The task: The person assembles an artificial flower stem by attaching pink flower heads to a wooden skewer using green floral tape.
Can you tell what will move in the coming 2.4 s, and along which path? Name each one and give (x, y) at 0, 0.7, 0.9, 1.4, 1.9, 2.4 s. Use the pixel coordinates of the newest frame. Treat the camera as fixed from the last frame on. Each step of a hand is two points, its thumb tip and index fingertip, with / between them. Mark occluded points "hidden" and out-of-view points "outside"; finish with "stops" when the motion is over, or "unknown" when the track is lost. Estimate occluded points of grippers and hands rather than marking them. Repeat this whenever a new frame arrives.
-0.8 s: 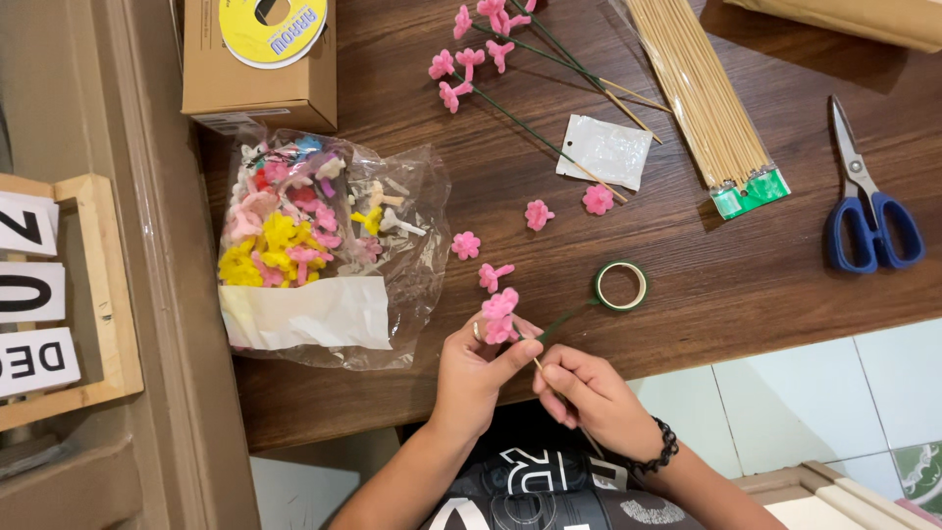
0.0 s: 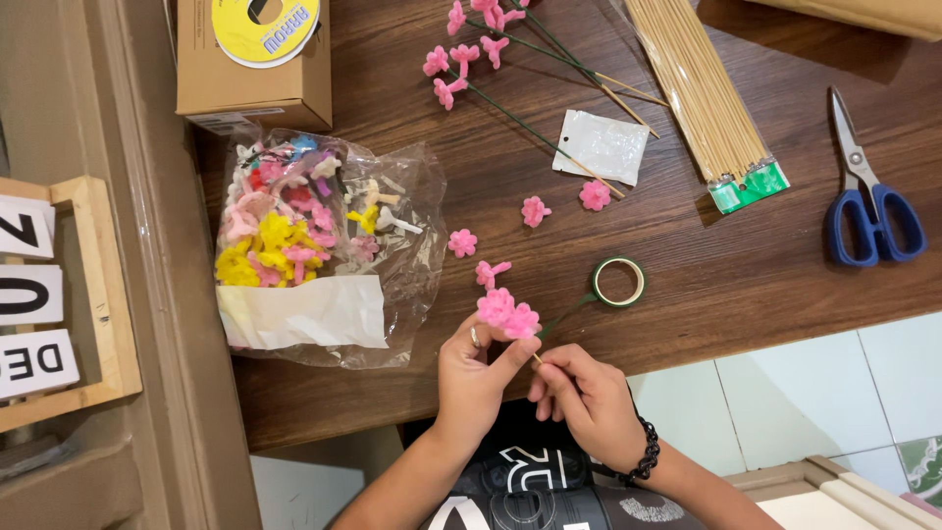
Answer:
roll of green floral tape: (618, 281) (608, 290) (608, 290) (602, 290) (596, 292) (591, 295)
left hand: (534, 341)/(518, 349) (536, 339)/(514, 350) (539, 337)/(524, 351) (537, 340)/(524, 351) (531, 339)/(515, 351) (526, 346)/(539, 348)

